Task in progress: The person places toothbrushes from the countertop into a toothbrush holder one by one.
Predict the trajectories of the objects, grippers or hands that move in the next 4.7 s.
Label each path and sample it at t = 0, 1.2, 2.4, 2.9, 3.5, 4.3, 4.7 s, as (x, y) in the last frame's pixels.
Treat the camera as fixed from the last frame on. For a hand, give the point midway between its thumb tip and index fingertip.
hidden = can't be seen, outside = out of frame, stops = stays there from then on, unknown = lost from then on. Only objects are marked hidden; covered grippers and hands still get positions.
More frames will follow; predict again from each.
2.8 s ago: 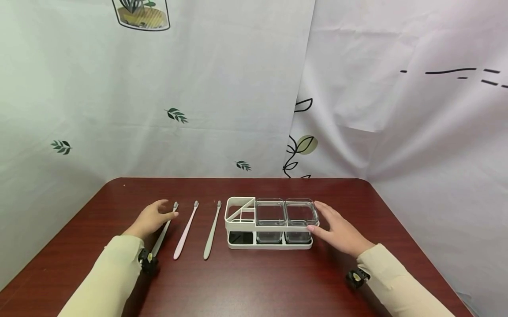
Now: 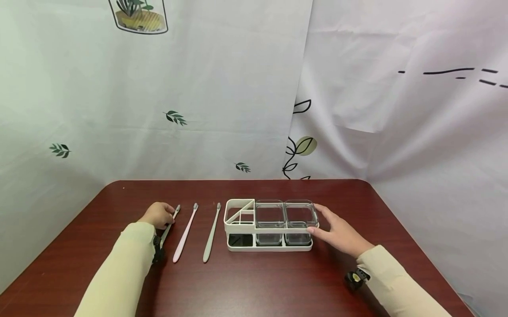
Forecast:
pale gray-green toothbrush: (167, 232) (175, 216) (192, 199) (202, 190) (216, 182) (230, 180) (236, 187)
left hand: (166, 220) (171, 199) (187, 177) (194, 166) (205, 159) (218, 163) (226, 172)

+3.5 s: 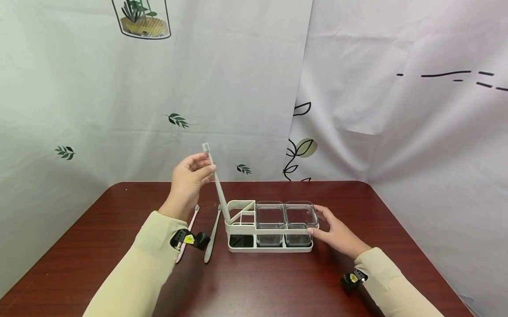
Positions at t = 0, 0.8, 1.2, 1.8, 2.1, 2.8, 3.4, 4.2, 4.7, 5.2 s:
pale gray-green toothbrush: (217, 183) (231, 181) (237, 187) (243, 194) (246, 200) (251, 207) (251, 212) stops
left hand: (207, 160) (220, 165) (227, 173) (236, 184) (240, 188) (247, 195) (248, 200) (250, 202) (243, 197) (219, 187)

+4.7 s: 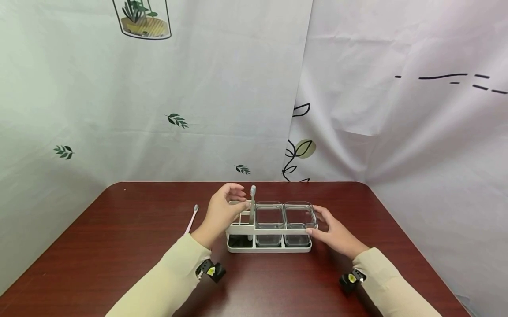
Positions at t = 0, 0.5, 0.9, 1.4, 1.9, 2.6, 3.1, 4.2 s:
left hand: (242, 197) (219, 187) (201, 185) (191, 191) (186, 197) (183, 207) (184, 212) (187, 218)

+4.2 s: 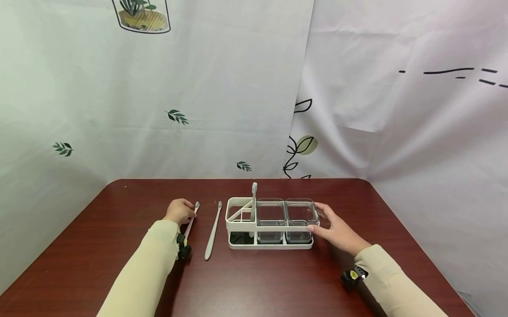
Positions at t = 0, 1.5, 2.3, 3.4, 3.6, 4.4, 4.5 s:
pink toothbrush: (187, 232) (189, 226) (196, 213) (210, 199) (213, 196) (226, 184) (227, 183)
left hand: (188, 215) (191, 211) (195, 196) (204, 175) (205, 172) (213, 163) (213, 163)

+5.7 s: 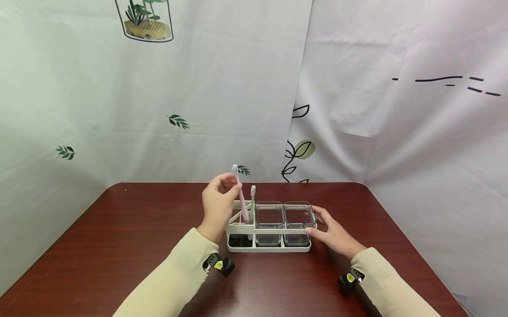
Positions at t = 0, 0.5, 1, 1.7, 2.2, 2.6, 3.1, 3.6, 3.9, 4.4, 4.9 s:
pink toothbrush: (241, 195) (242, 202) (244, 208) (245, 213) stops
left hand: (234, 182) (237, 189) (239, 196) (240, 201) (240, 201) (236, 200) (226, 190) (211, 189) (209, 193) (208, 202) (210, 208)

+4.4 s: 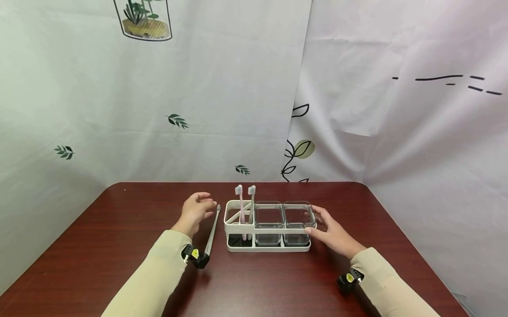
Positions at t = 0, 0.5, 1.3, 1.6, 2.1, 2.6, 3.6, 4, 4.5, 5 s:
pale gray-green toothbrush: (212, 233) (212, 233) (212, 233) (212, 234) (212, 234) (212, 234) (211, 220) (210, 213) (211, 202) (211, 194)
left hand: (207, 201) (210, 208) (212, 215) (211, 217) (211, 219) (210, 218) (208, 204) (205, 194) (203, 180) (200, 173)

